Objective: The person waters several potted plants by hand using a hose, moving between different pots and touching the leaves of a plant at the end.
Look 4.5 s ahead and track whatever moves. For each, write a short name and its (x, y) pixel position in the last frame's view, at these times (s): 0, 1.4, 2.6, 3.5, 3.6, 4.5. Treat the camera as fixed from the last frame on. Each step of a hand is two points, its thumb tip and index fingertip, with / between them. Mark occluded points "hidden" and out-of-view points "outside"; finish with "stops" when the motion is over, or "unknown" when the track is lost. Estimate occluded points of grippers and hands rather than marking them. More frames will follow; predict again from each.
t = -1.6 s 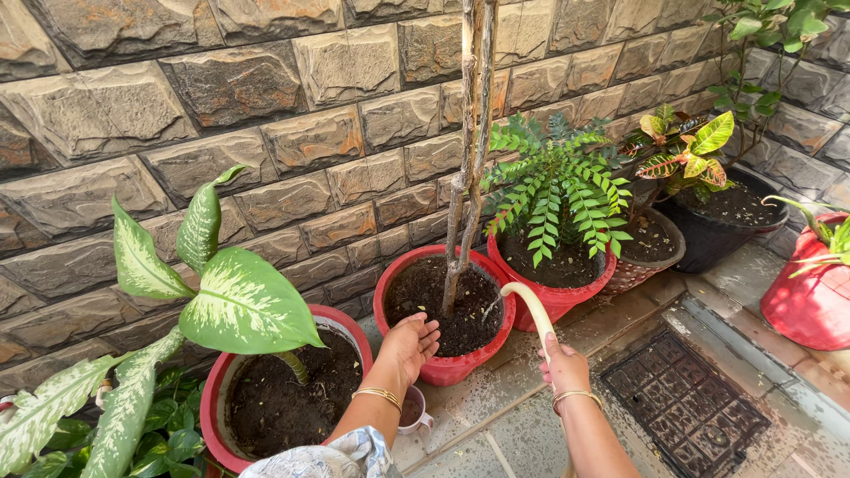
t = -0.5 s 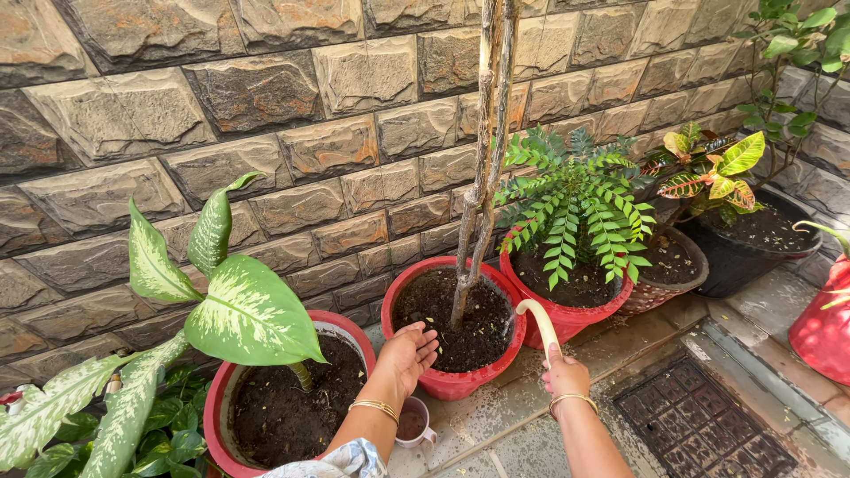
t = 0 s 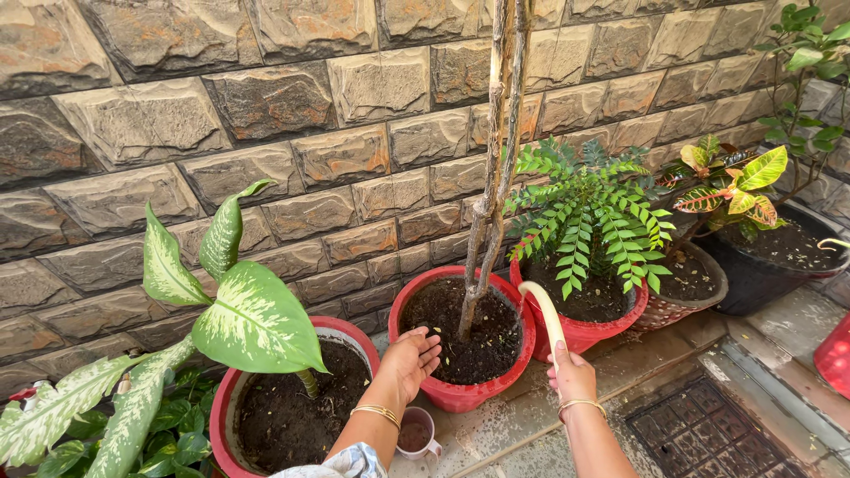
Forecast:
cream garden hose: (551, 317) (535, 312) (540, 330) (539, 334) (537, 331) (493, 328)
left hand: (423, 337)/(427, 327) (416, 340)/(420, 329) (429, 329)/(434, 318) (429, 323)/(435, 314) (429, 322)/(436, 312) (399, 324)/(404, 316)
right hand: (561, 343)/(548, 359) (550, 336)/(537, 354) (554, 349)/(542, 368) (552, 351)/(539, 371) (550, 352)/(538, 371) (510, 346)/(502, 367)

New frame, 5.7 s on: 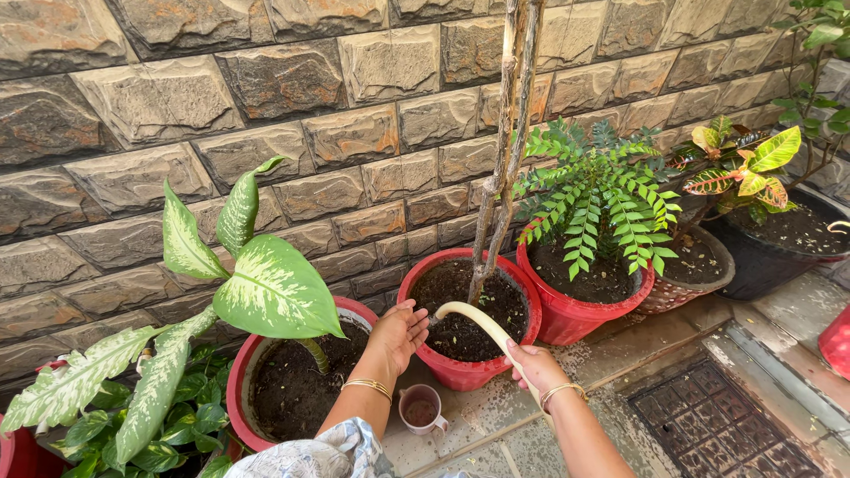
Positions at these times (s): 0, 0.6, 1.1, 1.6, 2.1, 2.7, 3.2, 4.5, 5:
cream garden hose: (495, 332) (516, 340) (521, 337) (493, 306) (493, 291) (486, 281) (483, 288) (476, 295) (492, 283)
left hand: (409, 310)/(413, 301) (414, 310)/(419, 301) (410, 313)/(415, 303) (396, 308)/(400, 300) (394, 303)/(399, 296) (388, 302)/(393, 292) (390, 301)/(394, 292) stops
right hand: (509, 341)/(508, 364) (528, 347)/(531, 372) (532, 346)/(533, 368) (511, 323)/(505, 343) (510, 308)/(502, 325) (503, 301)/(495, 317) (497, 302)/(491, 319) (491, 307)/(487, 325) (502, 301)/(497, 315)

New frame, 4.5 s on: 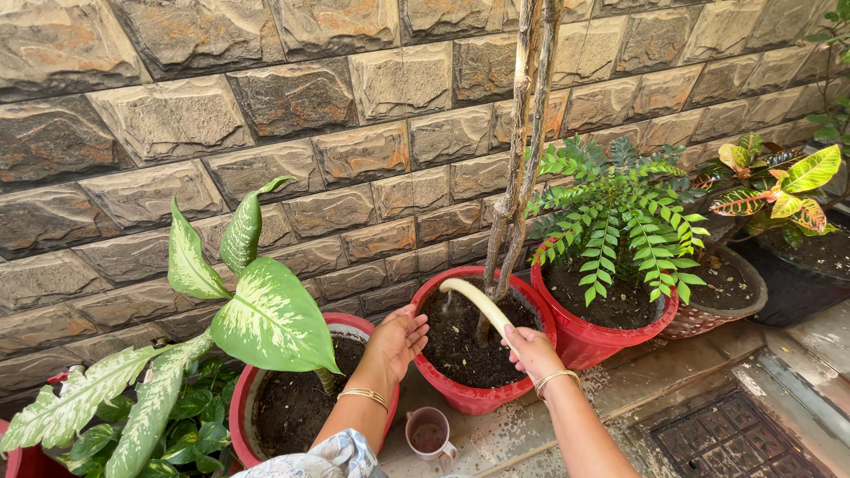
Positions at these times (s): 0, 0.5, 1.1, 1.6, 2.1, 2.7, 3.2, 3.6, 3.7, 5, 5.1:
cream garden hose: (491, 312) (508, 301) (495, 301) (497, 299) (504, 308) (521, 328) (554, 313) (559, 296) (561, 296) (556, 285) (554, 285)
left hand: (408, 313)/(414, 307) (408, 315)/(413, 307) (408, 319)/(414, 309) (411, 320)/(416, 309) (424, 320)/(428, 309) (444, 324)/(451, 313) (441, 318)/(447, 311) stops
right hand: (507, 326)/(502, 344) (519, 320)/(513, 334) (508, 324)/(503, 336) (511, 325)/(508, 338) (519, 331)/(517, 348) (536, 349)/(533, 366) (569, 332)/(559, 350) (577, 311)/(563, 328) (577, 310)/(563, 327) (569, 301)/(556, 316) (568, 301)/(554, 316)

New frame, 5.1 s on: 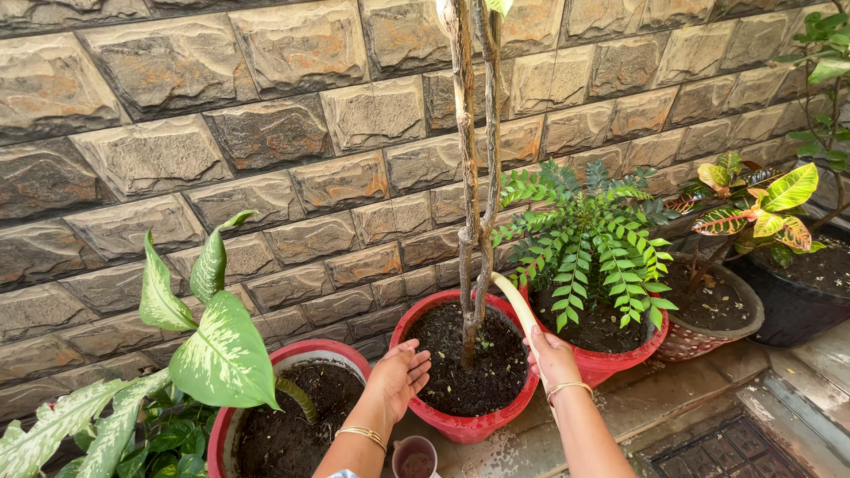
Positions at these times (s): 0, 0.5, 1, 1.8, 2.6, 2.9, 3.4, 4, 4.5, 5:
cream garden hose: (522, 309) (517, 302) (525, 303) (530, 320) (529, 381) (525, 388) (535, 402) (513, 417) (475, 405) (486, 404)
left hand: (408, 349)/(416, 341) (402, 355)/(412, 348) (402, 354)/(412, 346) (407, 347)/(418, 337) (400, 361)/(410, 350) (405, 369)/(414, 355) (410, 373)/(418, 360) (384, 370)/(393, 359) (368, 378)/(378, 367) (367, 380)/(378, 369)
right hand: (535, 327)/(523, 342) (530, 318)/(521, 333) (536, 322)/(528, 337) (544, 343)/(533, 358) (545, 406)/(535, 423) (542, 416)/(533, 434) (552, 425)/(544, 446) (528, 434)/(523, 456) (493, 427)/(486, 448) (503, 425)/(498, 446)

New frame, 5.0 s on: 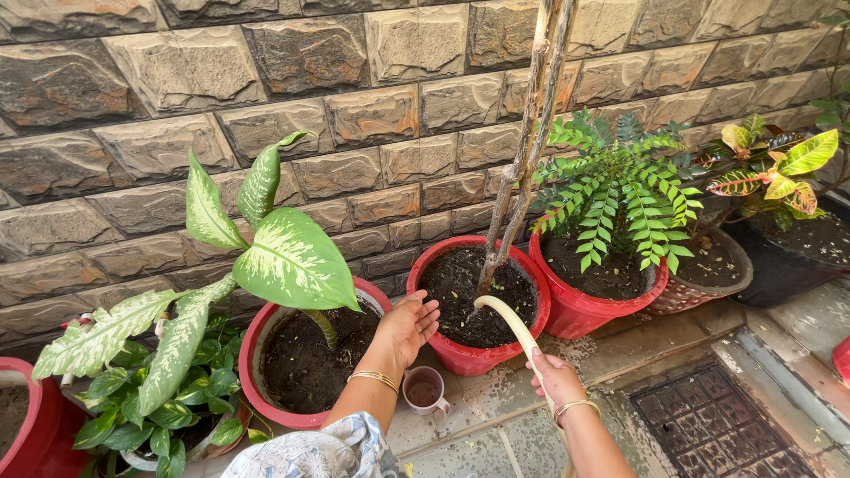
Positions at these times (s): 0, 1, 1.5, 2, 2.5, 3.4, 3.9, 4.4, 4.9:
cream garden hose: (519, 331) (512, 316) (506, 308) (509, 295) (540, 310) (545, 313) (530, 327) (532, 335) (572, 293)
left hand: (418, 300)/(425, 292) (418, 306)/(424, 300) (421, 306)/(429, 297) (427, 295)/(435, 286) (448, 294)/(455, 283) (447, 286)/(456, 279) (443, 289)/(450, 281) unknown
right hand: (536, 348)/(527, 367) (532, 336)/(520, 354) (522, 324)/(512, 342) (525, 315)/(514, 330) (553, 330)/(541, 345) (559, 334)/(547, 350) (547, 345)/(537, 361) (548, 352)/(542, 370) (583, 321)/(568, 330)

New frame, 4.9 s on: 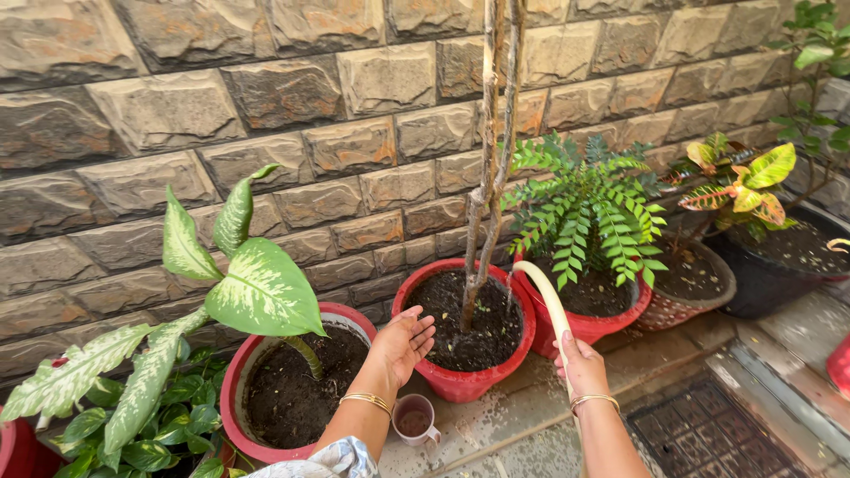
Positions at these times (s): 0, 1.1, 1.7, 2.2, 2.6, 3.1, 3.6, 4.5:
cream garden hose: (554, 305) (455, 371) (378, 392) (304, 376) (325, 398) (304, 401) (342, 348) (303, 357)
left hand: (412, 316)/(421, 308) (366, 405)/(372, 391) (285, 420)/(295, 405) (227, 445)/(240, 427) (216, 446)/(229, 426) (198, 447)/(216, 429) (233, 417)/(249, 399) (195, 377)/(172, 331)
right hand: (567, 333)/(554, 343) (479, 399)/(469, 414) (402, 413)/(395, 435) (320, 397)/(316, 419) (340, 420)/(333, 439) (326, 419)/(322, 444) (387, 389)/(381, 414) (353, 398)/(354, 425)

